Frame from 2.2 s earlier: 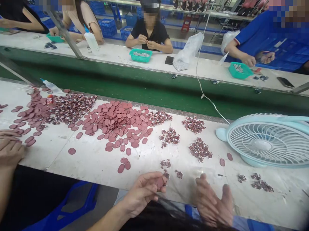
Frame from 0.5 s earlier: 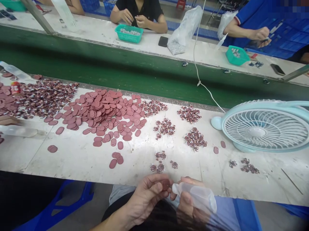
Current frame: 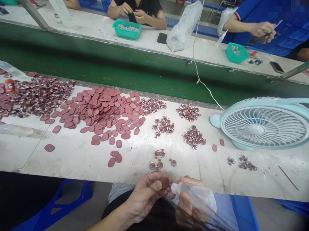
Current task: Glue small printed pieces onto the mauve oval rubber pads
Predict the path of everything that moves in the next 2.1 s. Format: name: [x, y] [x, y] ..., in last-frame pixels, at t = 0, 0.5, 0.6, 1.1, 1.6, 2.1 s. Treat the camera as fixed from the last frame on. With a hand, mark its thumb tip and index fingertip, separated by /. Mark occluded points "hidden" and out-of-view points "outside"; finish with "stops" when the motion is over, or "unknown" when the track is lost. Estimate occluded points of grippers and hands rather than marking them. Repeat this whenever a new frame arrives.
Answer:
translucent glue bottle: hidden [196, 196] [205, 182] [200, 163] stops
mauve oval rubber pad: [164, 182] [163, 183] [162, 182] [147, 171] [156, 181] [163, 186]
small printed piece: [173, 162] [173, 162] [173, 162] [173, 162] [175, 184] [168, 185]
left hand: [162, 181]/[167, 178] [161, 181]/[167, 177] [161, 180]/[166, 176] [147, 173]/[147, 166] [156, 184]/[156, 175] [163, 192]/[159, 186]

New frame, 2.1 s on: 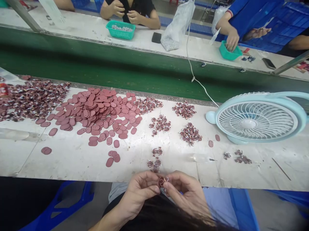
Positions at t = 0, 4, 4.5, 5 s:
mauve oval rubber pad: [117, 158] [165, 186] stops
left hand: [161, 188]/[157, 182] [164, 186]/[168, 179] stops

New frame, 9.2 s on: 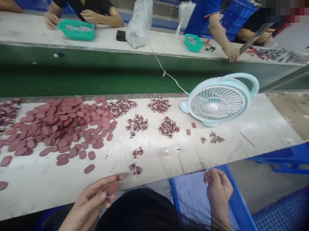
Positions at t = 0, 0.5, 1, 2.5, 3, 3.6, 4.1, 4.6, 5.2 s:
translucent glue bottle: [170, 151] [170, 150] [160, 176] hidden hidden [171, 160] [161, 149] stops
mauve oval rubber pad: hidden [128, 192] [136, 192] [140, 185] [139, 185] [136, 183] [110, 180] [128, 186] [137, 187]
small printed piece: [138, 171] [138, 171] [138, 171] [138, 171] [138, 171] [138, 171] [138, 170] [145, 184] [145, 183]
right hand: [211, 168]/[210, 171] [176, 149]/[167, 148] [164, 173]/[152, 174] unknown

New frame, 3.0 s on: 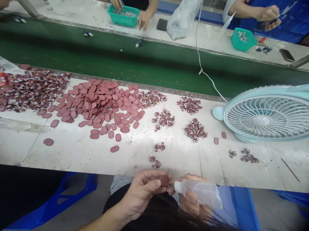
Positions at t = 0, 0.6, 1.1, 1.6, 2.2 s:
translucent glue bottle: hidden [202, 167] [191, 152] stops
mauve oval rubber pad: [164, 180] [161, 178] [134, 165] [152, 177] [160, 181]
small printed piece: [157, 164] [157, 164] [157, 164] [164, 180] [165, 179]
left hand: [162, 180]/[165, 175] [159, 179]/[162, 172] [132, 165]/[136, 159] [149, 180]/[152, 172] [156, 184]/[156, 185]

